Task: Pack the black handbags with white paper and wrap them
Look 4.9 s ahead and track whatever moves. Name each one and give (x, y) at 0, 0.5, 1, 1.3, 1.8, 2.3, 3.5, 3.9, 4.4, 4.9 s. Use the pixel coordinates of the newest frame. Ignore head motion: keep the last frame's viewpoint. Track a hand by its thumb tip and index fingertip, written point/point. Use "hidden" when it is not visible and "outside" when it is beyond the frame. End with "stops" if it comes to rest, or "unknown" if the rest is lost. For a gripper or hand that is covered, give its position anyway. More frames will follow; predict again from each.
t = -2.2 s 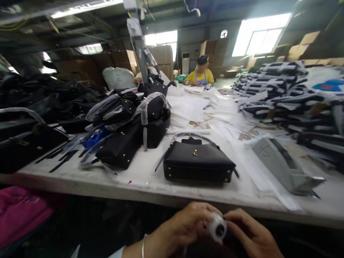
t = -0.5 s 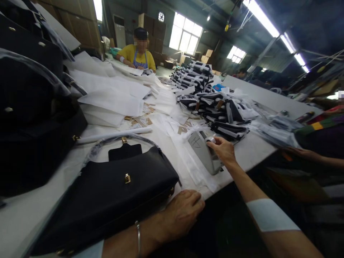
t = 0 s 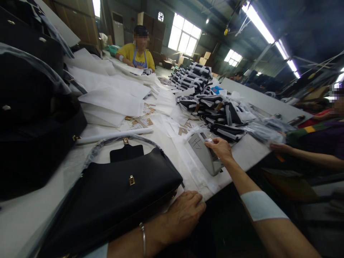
right hand: (205, 142)/(210, 143) (207, 144)/(209, 143) (206, 146)/(211, 144) (212, 144)/(213, 140) (213, 143)/(208, 139) (217, 150)/(215, 150) (231, 167)/(228, 169) (245, 165)/(240, 164) (233, 188)/(225, 174) (228, 209)/(223, 207)

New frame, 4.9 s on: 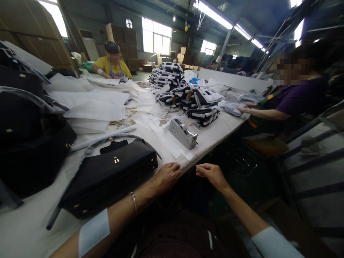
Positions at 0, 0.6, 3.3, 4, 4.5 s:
left hand: (176, 181)/(183, 174) (174, 244)/(174, 244) outside outside outside
right hand: (196, 166)/(195, 167) (175, 248)/(183, 243) outside/(112, 253) (19, 252)/(34, 247) outside

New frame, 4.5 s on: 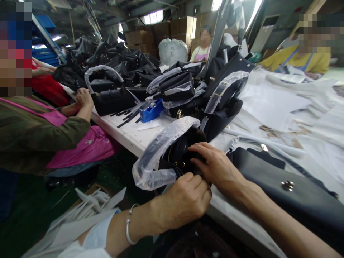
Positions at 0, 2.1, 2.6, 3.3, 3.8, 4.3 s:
black handbag with gold clasp: (184, 156) (184, 174) (180, 168) (176, 160) (178, 154) (166, 128)
right hand: (195, 158)/(186, 149) (204, 160)/(197, 152) (202, 176)/(196, 162) (197, 156)/(197, 156) (228, 153)/(223, 150) (311, 204)/(295, 190)

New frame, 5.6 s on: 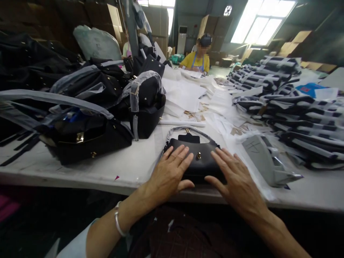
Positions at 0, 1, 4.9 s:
left hand: (189, 178)/(191, 154) (186, 177)/(193, 166) (192, 178)/(194, 164)
right hand: (210, 174)/(212, 154) (215, 174)/(203, 166) unknown

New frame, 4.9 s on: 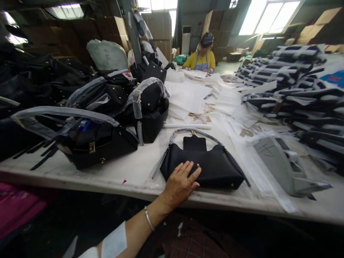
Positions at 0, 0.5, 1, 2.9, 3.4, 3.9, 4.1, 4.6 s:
black handbag with gold clasp: (200, 165) (198, 166) (193, 162) hidden (193, 158) (197, 167) (189, 164) (189, 164)
white paper sheet: hidden hidden hidden (182, 91) (203, 163) (199, 160) stops

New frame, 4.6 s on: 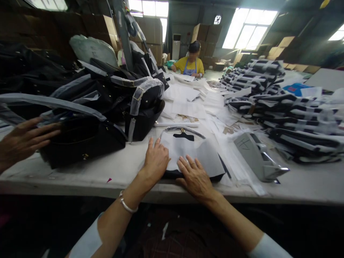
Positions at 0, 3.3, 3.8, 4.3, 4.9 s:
white paper sheet: (189, 154) (182, 151) (185, 150) (189, 149) (193, 155)
left hand: (171, 154)/(168, 149) (186, 168)/(184, 168) unknown

